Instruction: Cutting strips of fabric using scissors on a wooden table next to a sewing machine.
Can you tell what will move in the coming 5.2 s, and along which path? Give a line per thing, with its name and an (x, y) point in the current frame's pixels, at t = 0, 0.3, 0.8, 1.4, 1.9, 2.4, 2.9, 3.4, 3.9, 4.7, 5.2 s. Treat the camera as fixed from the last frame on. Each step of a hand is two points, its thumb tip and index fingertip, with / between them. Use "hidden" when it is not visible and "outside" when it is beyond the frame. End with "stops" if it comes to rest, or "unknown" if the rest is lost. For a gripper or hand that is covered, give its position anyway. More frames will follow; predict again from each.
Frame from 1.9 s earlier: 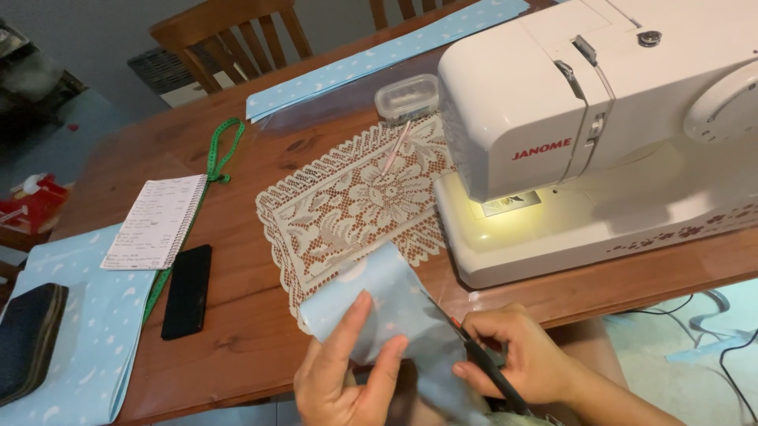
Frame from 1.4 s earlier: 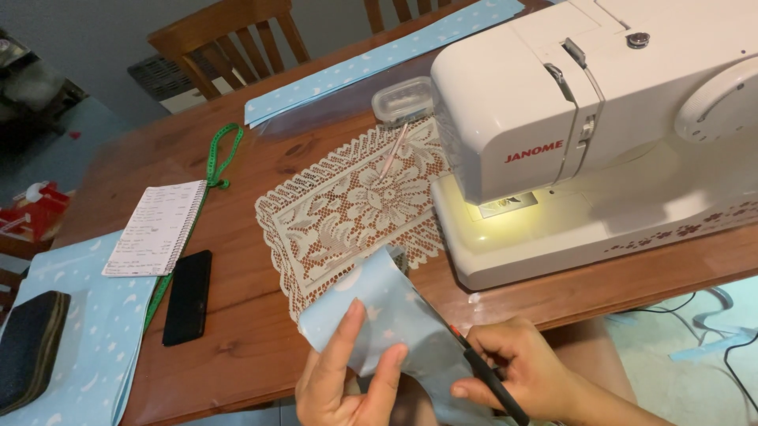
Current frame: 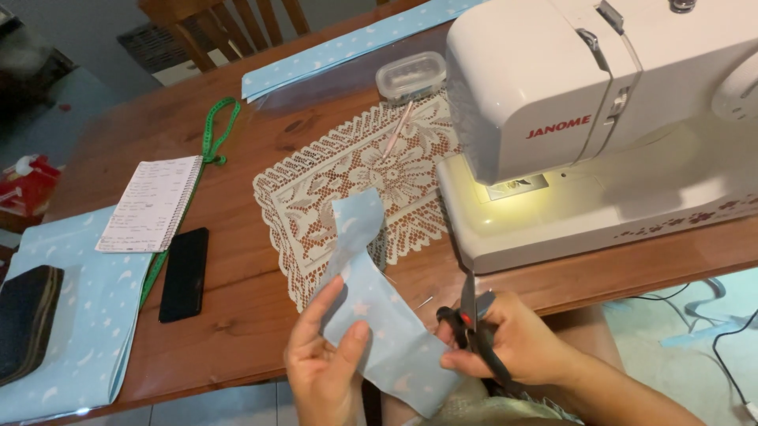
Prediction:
black and red scissors: (471, 328) (482, 301) (458, 349) (459, 340) (458, 336) (462, 337) (473, 335) (496, 307) (490, 363) (445, 318) (456, 356)
light blue moon-and-star fabric strip: (379, 314) (371, 317) (365, 311) (374, 319) (377, 317) (386, 320) (403, 320) (392, 329) (337, 297) (275, 256) (267, 259)
left hand: (366, 327)/(338, 283) (375, 319)/(324, 267) (395, 333)/(342, 292) (410, 344)/(357, 303) (413, 343)/(358, 303) (421, 347)/(370, 305) (439, 361)/(400, 316) (424, 346)/(372, 307) (352, 306)/(301, 260) (375, 330)/(298, 279) (384, 322)/(324, 291)
right hand: (439, 361)/(446, 346) (489, 360)/(474, 372) (444, 376)/(468, 370) (451, 361)/(488, 370) (447, 368)/(493, 369) (452, 372)/(493, 373) (462, 359)/(499, 368) (474, 359)/(478, 370) (456, 382)/(501, 372) (442, 365)/(455, 369) (452, 390)/(466, 377)

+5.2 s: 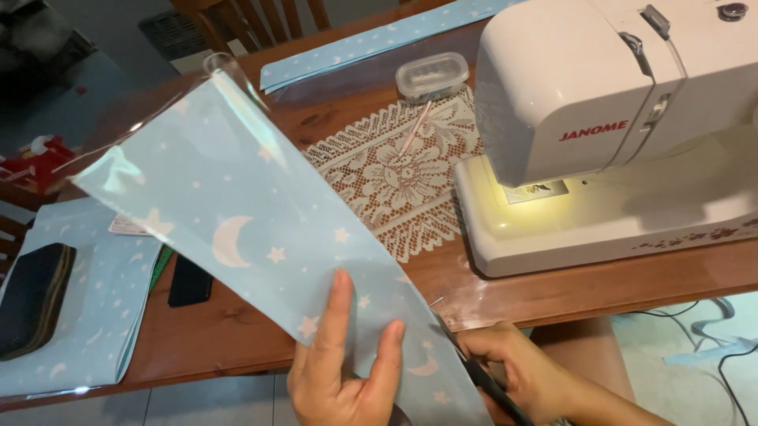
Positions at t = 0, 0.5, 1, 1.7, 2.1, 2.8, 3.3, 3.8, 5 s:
black and red scissors: (467, 360) (466, 360) (466, 359) (461, 351) (463, 353) (468, 354) (469, 353) (461, 345) (464, 346)
light blue moon-and-star fabric strip: (284, 248) (279, 253) (275, 257) (277, 256) (301, 259) (316, 258) (323, 267) (325, 268) (332, 270)
left hand: (397, 320)/(340, 285) (398, 323)/(341, 289) (396, 326)/(337, 293) (397, 331)/(336, 294) (411, 341)/(358, 304) (417, 346)/(368, 305) (424, 350)/(377, 311) (422, 346)/(373, 311) (424, 352)/(378, 314)
right hand: (463, 394)/(475, 381) (447, 382)/(463, 382) (452, 377)/(495, 380) (449, 374)/(502, 378) (449, 382)/(489, 381) (451, 382)/(484, 386) (449, 380)/(483, 379) (451, 369)/(496, 379) (450, 372)/(497, 378)

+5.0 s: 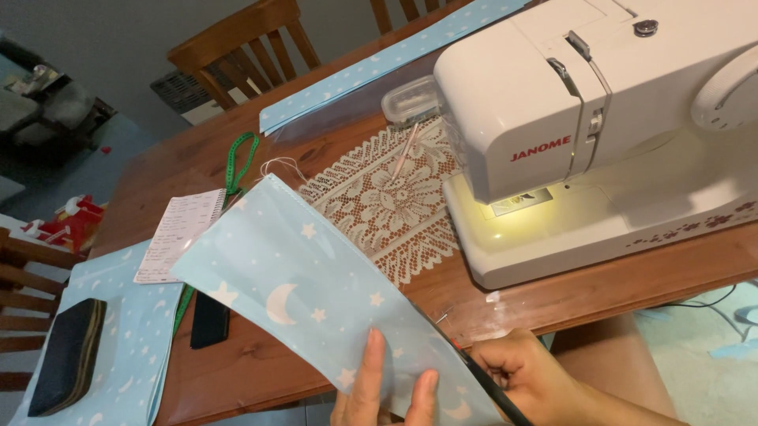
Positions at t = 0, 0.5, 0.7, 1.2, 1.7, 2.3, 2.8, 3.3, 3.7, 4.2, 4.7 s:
black and red scissors: (468, 360) (466, 358) (467, 359) (467, 361) (467, 351) (463, 362) (467, 366) (467, 362) (464, 358) (467, 348) (469, 336)
light blue moon-and-star fabric strip: (328, 299) (332, 305) (332, 305) (336, 302) (346, 308) (364, 326) (370, 327) (374, 332) (374, 332) (388, 335) (406, 334)
left hand: (426, 370)/(374, 337) (432, 375)/(380, 341) (430, 374)/(380, 339) (432, 378)/(382, 340) (438, 378)/(393, 338) (417, 361)/(361, 323) (422, 367)/(364, 324) (424, 371)/(368, 328) (427, 370)/(367, 328) (442, 380)/(388, 333) (453, 385)/(406, 338)
right hand: (456, 387)/(504, 390) (452, 389)/(490, 391) (452, 384)/(497, 390) (456, 397)/(485, 392) (455, 380)/(500, 383) (447, 394)/(471, 394) (452, 401)/(461, 393) (454, 387)/(496, 388) (456, 384)/(494, 390) (457, 379)/(500, 381) (463, 370)/(503, 373)

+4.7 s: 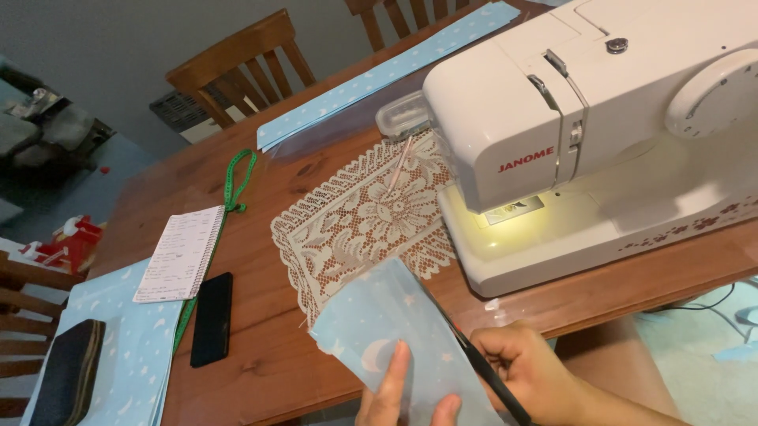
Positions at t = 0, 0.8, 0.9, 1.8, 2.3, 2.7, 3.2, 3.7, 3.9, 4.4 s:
black and red scissors: (465, 343) (471, 336) (469, 337) (526, 330) (527, 337) (530, 338) (530, 337) (525, 347) (522, 345) (517, 349)
light blue moon-and-star fabric strip: (403, 343) (419, 346) (420, 348) (431, 390) (438, 399) (437, 400) (433, 400) (448, 405) (447, 404) (455, 404)
left hand: (451, 393)/(402, 346) (461, 405)/(424, 351) (451, 397)/(419, 351) outside/(412, 350) outside/(420, 357) outside/(422, 363) outside/(424, 361) outside/(442, 377) outside/(439, 374) outside/(449, 376)
right hand: (461, 378)/(501, 379) (473, 362)/(503, 366) (472, 359)/(501, 368) (563, 402)/(602, 333) (576, 413)/(607, 336) (571, 398)/(619, 333) (572, 380)/(611, 336) (584, 355)/(605, 342) (559, 382)/(607, 341) (552, 407)/(598, 344)

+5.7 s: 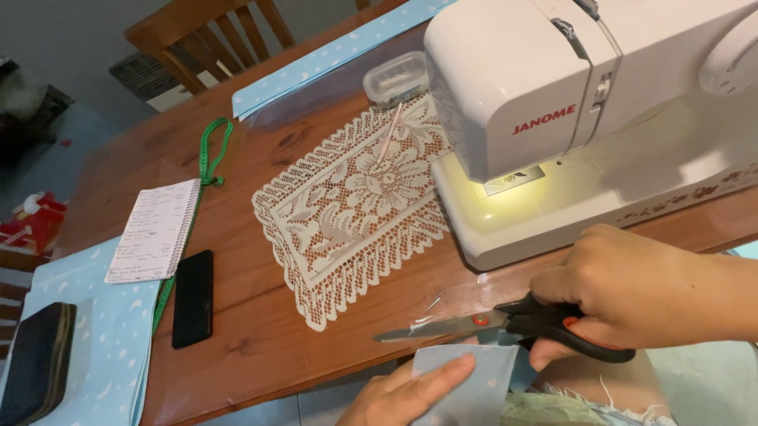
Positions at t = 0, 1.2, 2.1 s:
black and red scissors: (497, 321) outside (584, 323)
light blue moon-and-star fabric strip: (469, 388) (637, 372) (493, 336)
left hand: outside/(469, 358) (502, 327)/(487, 283) unknown
right hand: (533, 365)/(574, 316) (728, 377)/(749, 385) (531, 368)/(543, 350)

